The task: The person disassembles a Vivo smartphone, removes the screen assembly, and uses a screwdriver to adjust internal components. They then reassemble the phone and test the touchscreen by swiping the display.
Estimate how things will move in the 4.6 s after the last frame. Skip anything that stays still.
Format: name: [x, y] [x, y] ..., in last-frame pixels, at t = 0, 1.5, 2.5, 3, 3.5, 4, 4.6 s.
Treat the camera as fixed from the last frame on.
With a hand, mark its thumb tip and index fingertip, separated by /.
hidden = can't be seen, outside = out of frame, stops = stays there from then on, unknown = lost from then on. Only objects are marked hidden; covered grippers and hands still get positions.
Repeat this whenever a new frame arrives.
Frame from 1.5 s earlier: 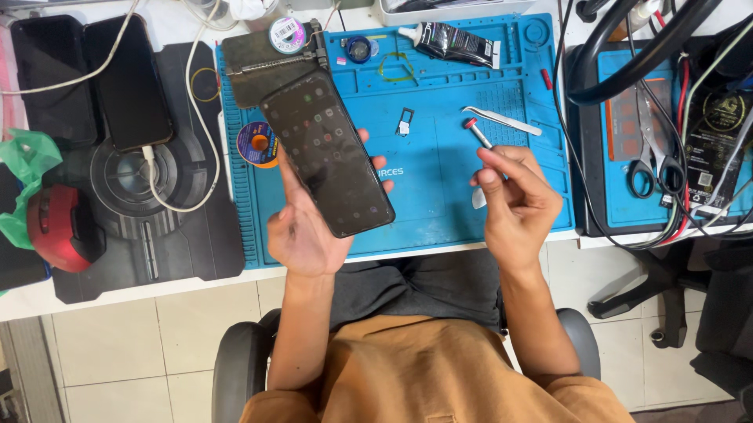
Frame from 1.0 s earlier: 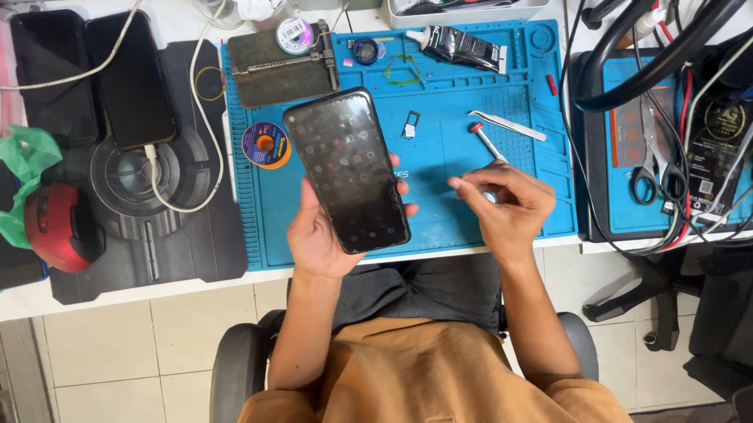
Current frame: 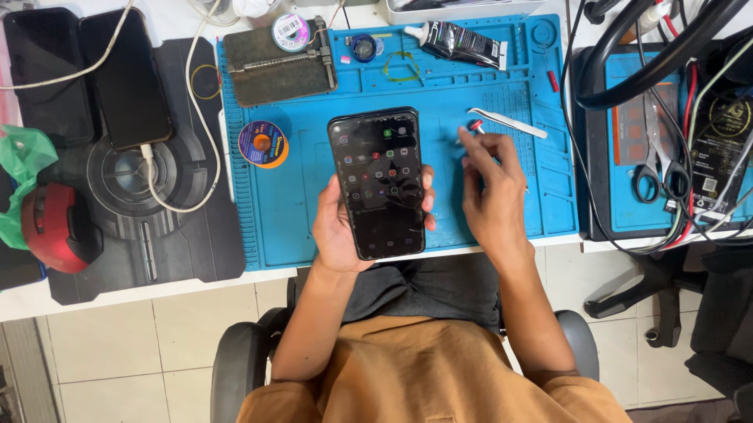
black Vivo smartphone: [378, 184] [388, 197] [387, 215] [387, 218] [386, 215] [396, 243] [397, 241]
left hand: [333, 172]/[409, 161] [341, 181]/[415, 145] [325, 173]/[427, 185] [326, 176]/[430, 189] [323, 202]/[420, 170] [334, 163]/[416, 185] [355, 158]/[421, 187]
right hand: [471, 167]/[461, 142] [465, 174]/[481, 185] [458, 169]/[467, 147] [466, 167]/[458, 146] [474, 198]/[431, 196] [459, 216]/[371, 237] [444, 216]/[367, 225]

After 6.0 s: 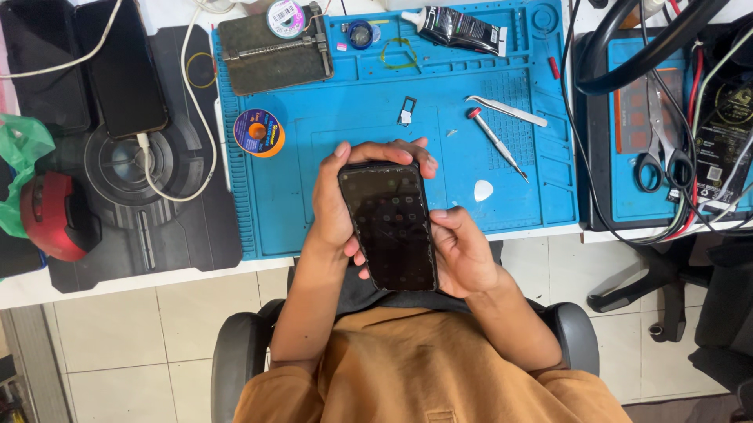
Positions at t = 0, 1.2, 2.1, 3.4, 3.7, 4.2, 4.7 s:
left hand: [344, 143]/[409, 165] [336, 138]/[403, 156] [339, 140]/[406, 158] [354, 149]/[420, 178] [353, 149]/[419, 179] [348, 149]/[411, 176] [348, 145]/[413, 171]

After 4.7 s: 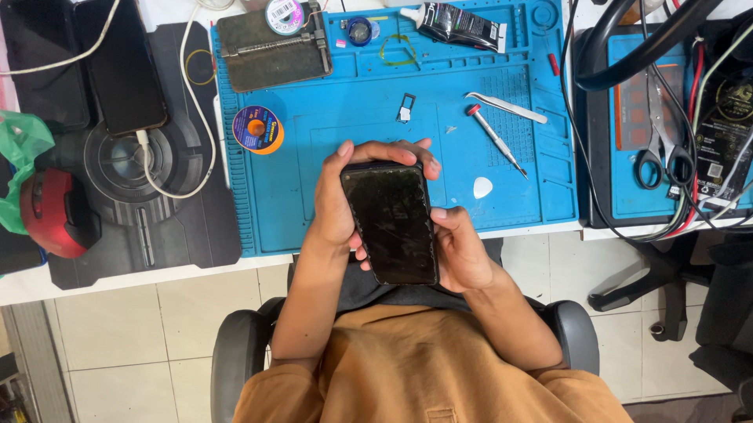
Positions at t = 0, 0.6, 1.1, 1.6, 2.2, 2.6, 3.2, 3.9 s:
left hand: [347, 140]/[411, 166] [350, 134]/[417, 158] [344, 133]/[411, 154] stops

